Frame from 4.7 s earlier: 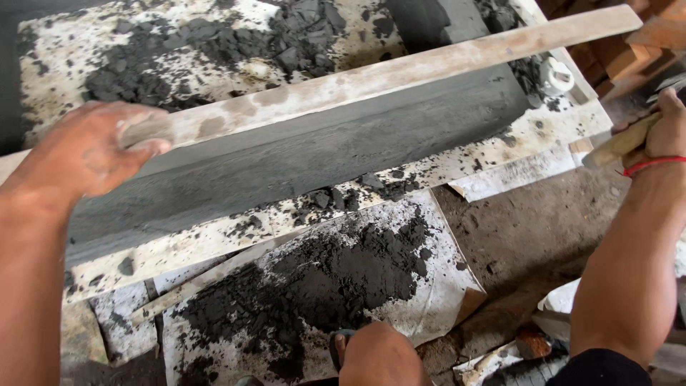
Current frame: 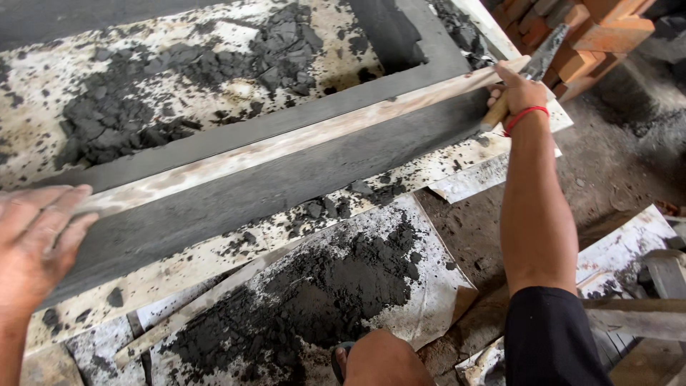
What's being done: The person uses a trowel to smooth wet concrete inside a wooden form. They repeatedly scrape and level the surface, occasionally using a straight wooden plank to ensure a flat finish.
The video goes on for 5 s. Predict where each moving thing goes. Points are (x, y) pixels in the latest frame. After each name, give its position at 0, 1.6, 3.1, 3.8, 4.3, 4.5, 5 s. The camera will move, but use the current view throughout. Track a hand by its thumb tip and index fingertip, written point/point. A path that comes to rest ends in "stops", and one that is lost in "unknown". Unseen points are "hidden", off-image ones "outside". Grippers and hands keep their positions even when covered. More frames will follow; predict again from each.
long wooden plank: (268, 148) (142, 196) (56, 212) (57, 215) (134, 194) (159, 189) (206, 175)
steel trowel with wooden handle: (530, 73) (432, 130) (204, 123) (203, 112) (177, 131) (164, 107) (205, 181)
left hand: (94, 217)/(83, 188) (107, 211)/(106, 202) (125, 203)/(109, 179) (112, 203)/(95, 186) (124, 220)/(125, 187) (96, 208)/(110, 190) (104, 204)/(110, 190)
right hand: (497, 62)/(500, 77) (426, 117)/(418, 105) (199, 120)/(206, 96) (183, 127)/(193, 115) (167, 151)/(158, 136) (168, 155)/(165, 139) (236, 247)/(261, 236)

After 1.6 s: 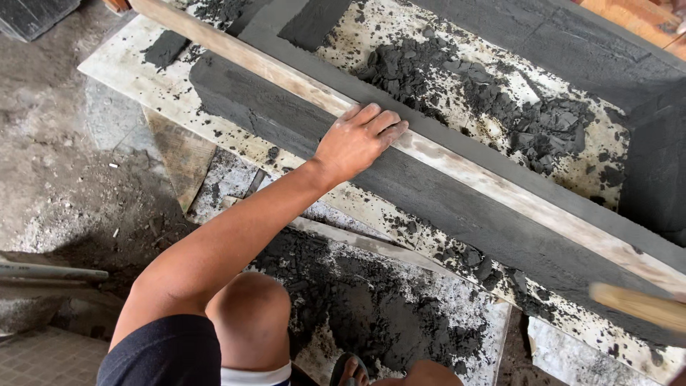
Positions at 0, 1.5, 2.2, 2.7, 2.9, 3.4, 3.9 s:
long wooden plank: (416, 146) (338, 103) (342, 105) (411, 134) (453, 154) (471, 173) (481, 179)
steel trowel with wooden handle: (654, 308) (537, 150) (543, 143) (528, 143) (537, 122) (509, 186) (473, 320)
left hand: (389, 135)/(395, 130) (389, 137)/(406, 118) (387, 131)/(400, 116) (381, 147)/(409, 131) (394, 130)/(408, 126) (380, 127)/(395, 123) (380, 124)/(394, 125)
right hand: (663, 295)/(660, 277) (553, 150)/(557, 136) (513, 138)/(523, 136) (508, 148)/(507, 133) (500, 149)/(511, 139) (483, 244)/(496, 252) (461, 338)/(464, 348)

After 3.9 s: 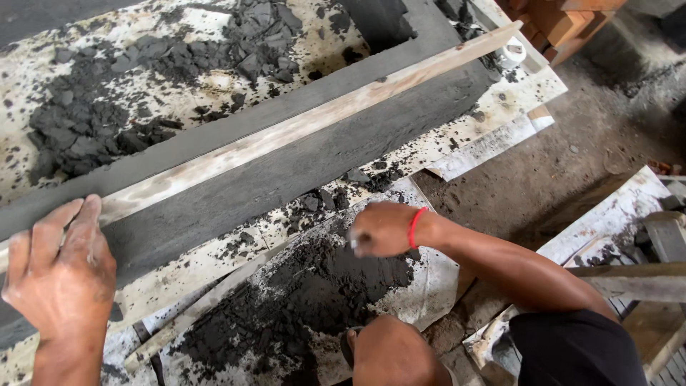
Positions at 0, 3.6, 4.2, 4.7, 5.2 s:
long wooden plank: (204, 167) (192, 152) stops
steel trowel with wooden handle: (355, 240) hidden outside outside outside
left hand: (76, 211)/(90, 196) outside outside outside outside

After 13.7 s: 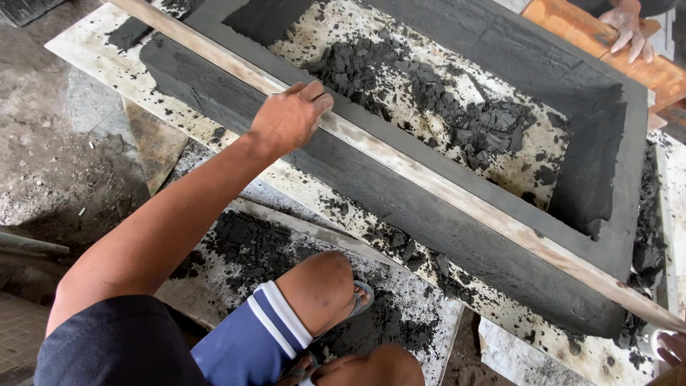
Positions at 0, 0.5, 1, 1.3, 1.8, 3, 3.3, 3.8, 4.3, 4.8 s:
long wooden plank: (370, 146) (369, 146) (359, 233) (343, 248) (248, 244) (201, 232) (198, 238) (202, 244) (206, 253) (211, 259)
steel trowel with wooden handle: hidden hidden hidden (620, 359) (480, 269) (357, 221) (334, 211) (265, 151) (207, 130) (181, 136)
left hand: (311, 121)/(318, 109) (287, 120)/(322, 99) (248, 174)/(257, 168) (215, 187)/(223, 185) (204, 219)/(217, 219) (210, 250)/(212, 244) (202, 254)/(212, 247) (212, 254)/(217, 250) (231, 270)/(232, 267) (227, 278)/(224, 278)

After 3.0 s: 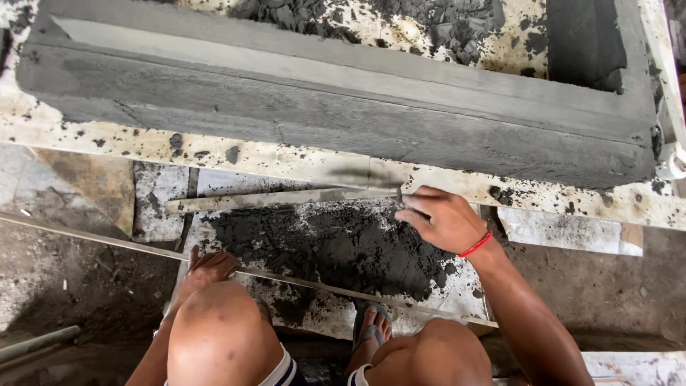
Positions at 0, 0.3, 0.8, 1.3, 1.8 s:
long wooden plank: (220, 265) (221, 273) (228, 275) (233, 278) (241, 281)
steel trowel with wooden handle: (388, 191) (363, 193) (259, 161) (178, 166) (150, 185)
left hand: (239, 277)/(237, 270) (234, 285)/(240, 273) (243, 280)/(246, 273) (267, 283)/(265, 279) (267, 291)/(264, 292)
right hand: (401, 213)/(400, 204) (373, 207)/(379, 205) (275, 188)/(279, 177) (187, 189)/(200, 177) (172, 192)/(187, 198)

